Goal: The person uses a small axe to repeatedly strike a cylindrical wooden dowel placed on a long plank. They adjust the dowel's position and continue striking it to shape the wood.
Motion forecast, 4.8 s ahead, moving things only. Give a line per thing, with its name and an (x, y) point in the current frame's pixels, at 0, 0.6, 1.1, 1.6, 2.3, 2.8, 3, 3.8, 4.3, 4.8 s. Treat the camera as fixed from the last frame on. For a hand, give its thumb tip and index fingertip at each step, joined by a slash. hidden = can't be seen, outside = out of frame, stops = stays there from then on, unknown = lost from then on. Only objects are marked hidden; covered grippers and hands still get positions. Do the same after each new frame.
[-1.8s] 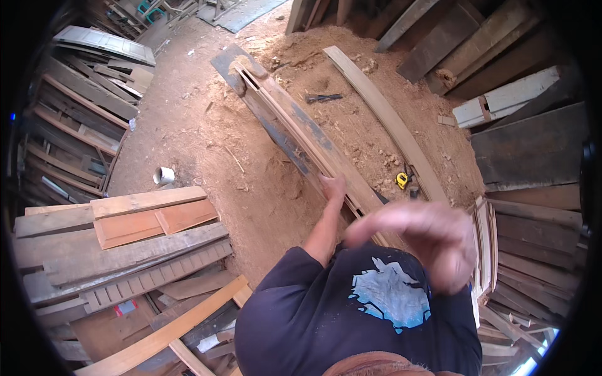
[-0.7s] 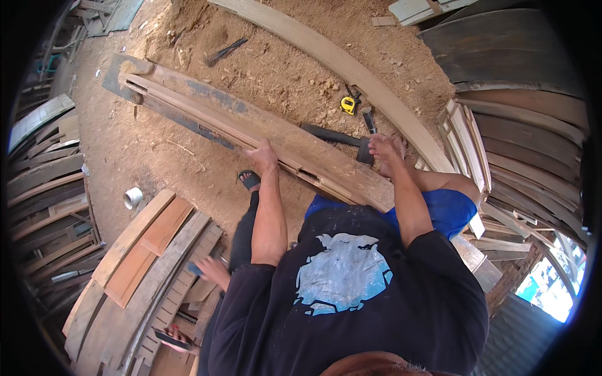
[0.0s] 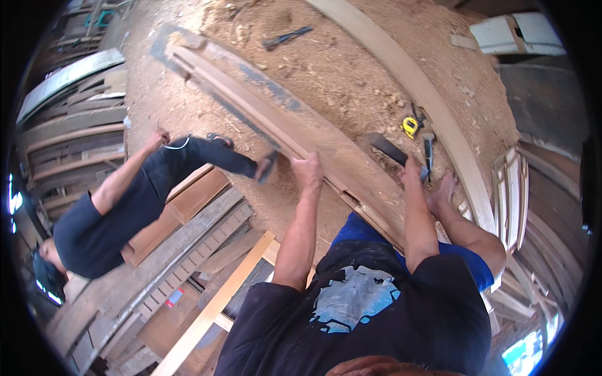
small axe with black handle: (400, 157) (396, 198) (341, 332) (317, 334) (371, 293) (485, 295) (488, 287) (468, 305) (432, 315) (410, 312)
left hand: (313, 152)/(300, 148) (323, 139)/(302, 135) (328, 136)/(308, 132) (329, 137)/(304, 131) (323, 145)/(305, 142) (316, 141)/(310, 140) (311, 139)/(306, 137) (305, 121)/(300, 128) (290, 170)/(304, 170) (319, 244)/(319, 244)
right hand: (410, 151)/(406, 158) (415, 154)/(417, 143) (434, 203)/(443, 188) (422, 231)/(434, 224) (419, 223)/(429, 215) (450, 237)/(461, 224) (460, 231)/(465, 221) (440, 262)/(447, 259) (421, 271)/(433, 256) (407, 266)/(414, 254)

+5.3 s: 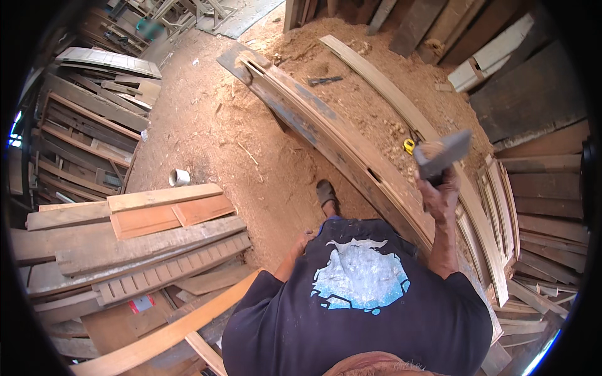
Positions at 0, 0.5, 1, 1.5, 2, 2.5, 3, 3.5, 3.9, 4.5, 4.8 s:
small axe with black handle: (438, 167) (387, 131) (362, 117) (356, 109) (336, 148) (313, 190) (349, 206) (410, 239) (421, 232) (439, 161) (455, 123)
chisel with cylindrical wooden handle (dowel): (325, 81) (325, 81) (325, 81) (325, 81) (325, 81) (331, 87) (336, 66) (332, 80) (374, 112) (363, 135) (371, 131)
left hand: (315, 234)/(312, 229) (278, 167)/(272, 160) (296, 135)/(287, 115) (305, 124)/(313, 114) (324, 94)/(329, 86) (322, 100)/(325, 99) (341, 74)/(341, 64) (345, 84)/(341, 73) (383, 117)/(384, 107) (377, 130)/(366, 130) (384, 129)/(375, 126)
right hand: (420, 170)/(426, 157) (365, 122)/(374, 125) (341, 116)/(350, 116) (342, 110)/(351, 108) (319, 144)/(331, 143) (295, 182)/(304, 187) (332, 212)/(345, 209) (399, 224)/(401, 227) (406, 227)/(405, 232) (432, 177)/(432, 170) (442, 136)/(441, 133)

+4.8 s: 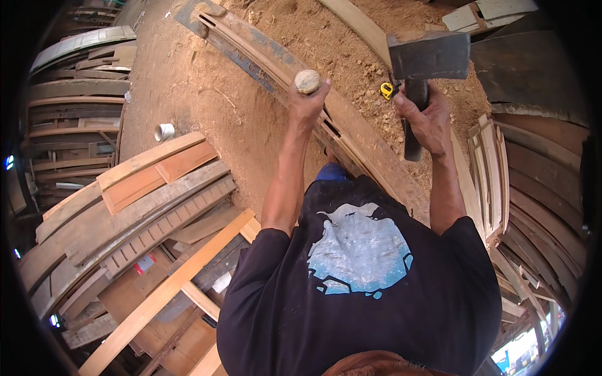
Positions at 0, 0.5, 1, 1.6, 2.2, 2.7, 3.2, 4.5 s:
small axe with black handle: (420, 80) (436, 78) (432, 80) (357, 88) (350, 111) (415, 65) (447, 68) (345, 111)
chisel with cylindrical wooden handle (dowel): (309, 86) (315, 89) (311, 88) (318, 97) (325, 121) (321, 91) (320, 91) (326, 124)
left hand: (329, 80)/(320, 77) (334, 88)/(322, 84) (332, 86)/(321, 84) (339, 96)/(330, 92) (339, 119)/(335, 108) (340, 91)/(328, 88) (337, 90)/(328, 85) (339, 120)/(333, 113)
right hand: (395, 97)/(401, 89) (404, 95)/(410, 86) (399, 98)/(405, 93) (364, 108)/(374, 98) (363, 124)/(363, 114) (381, 92)/(390, 83) (404, 86)/(412, 81) (359, 123)/(357, 109)

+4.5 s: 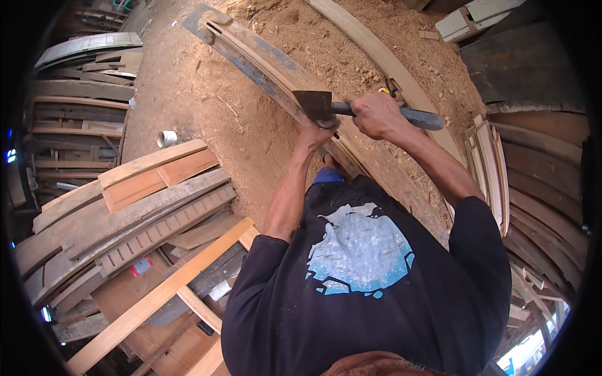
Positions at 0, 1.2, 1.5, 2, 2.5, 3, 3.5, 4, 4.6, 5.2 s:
small axe with black handle: (342, 108) (356, 102) (384, 59) (433, 55) (354, 99) (398, 81) (362, 86) (410, 60) (372, 65) (440, 63)
chisel with cylindrical wooden handle (dowel): (325, 123) (327, 114) (321, 101) (323, 99) (326, 111) (322, 117) (317, 105) (320, 104) (320, 117) (332, 105)
left hand: (338, 120)/(332, 113) (342, 107)/(335, 101) (338, 99)/(330, 99) (341, 99)/(333, 97) (347, 105)/(340, 101) (339, 115)/(333, 110) (336, 104)/(331, 99) (339, 105)/(332, 105) (340, 113)/(331, 111) (349, 106)/(342, 104)
right hand: (355, 120)/(354, 107) (365, 109)/(366, 96) (363, 86)/(370, 74) (393, 71)/(400, 70) (365, 113)/(367, 103) (357, 100)/(357, 82) (363, 115)/(361, 102) (379, 85)/(384, 80) (359, 97)/(360, 79) (394, 77)/(401, 79)

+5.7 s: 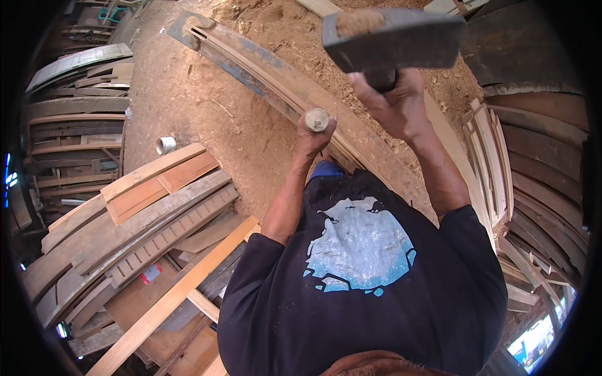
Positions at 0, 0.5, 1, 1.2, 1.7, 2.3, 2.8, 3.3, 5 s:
small axe with black handle: (386, 55) (357, 68) (420, 54) (423, 53) (341, 88) (340, 89) (333, 104) (328, 107) (354, 77)
chisel with cylindrical wooden handle (dowel): (316, 121) (311, 106) (309, 94) (308, 93) (311, 100) (310, 119) (310, 122) (312, 116) (320, 95)
left hand: (335, 119)/(326, 117) (331, 103)/(320, 103) (329, 90)/(319, 92) (327, 89)/(316, 91) (329, 97)/(320, 94) (328, 114)/(319, 111) (327, 115)/(320, 108) (327, 114)/(320, 103) (336, 96)/(330, 94)
right hand: (358, 82)/(358, 71) (352, 102)/(353, 86) (383, 80)/(390, 71) (385, 77)/(392, 71) (354, 105)/(352, 91) (349, 105)/(346, 89) (346, 113)/(340, 98) (343, 115)/(334, 100) (365, 96)/(367, 85)

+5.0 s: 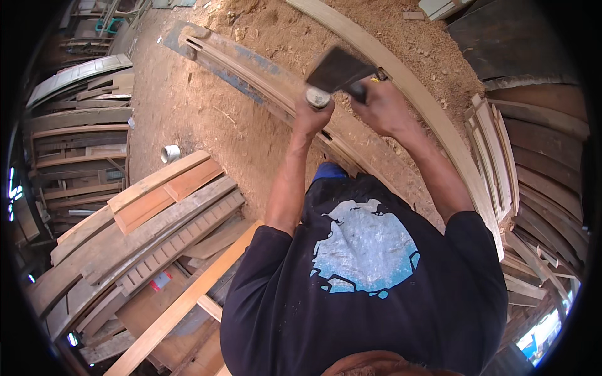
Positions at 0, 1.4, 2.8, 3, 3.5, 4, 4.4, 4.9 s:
small axe with black handle: (348, 79) (331, 101) (348, 60) (330, 108) (354, 66) (345, 100) (338, 103) (357, 87)
chisel with cylindrical wooden handle (dowel): (317, 98) (303, 120) (307, 118) (311, 122) (309, 101) (324, 110) (316, 120) (315, 123)
left hand: (333, 98)/(327, 96) (326, 110)/(318, 98) (326, 115)/(319, 115) (330, 119)/(323, 110) (326, 101)/(318, 99) (338, 104)/(331, 99) (334, 117)/(326, 110) (331, 120)/(322, 118)
right hand: (360, 98)/(362, 86) (342, 124)/(337, 110) (334, 95)/(333, 83) (343, 117)/(340, 106) (348, 98)/(351, 87) (358, 110)/(356, 97) (346, 115)/(344, 99) (334, 116)/(332, 98)

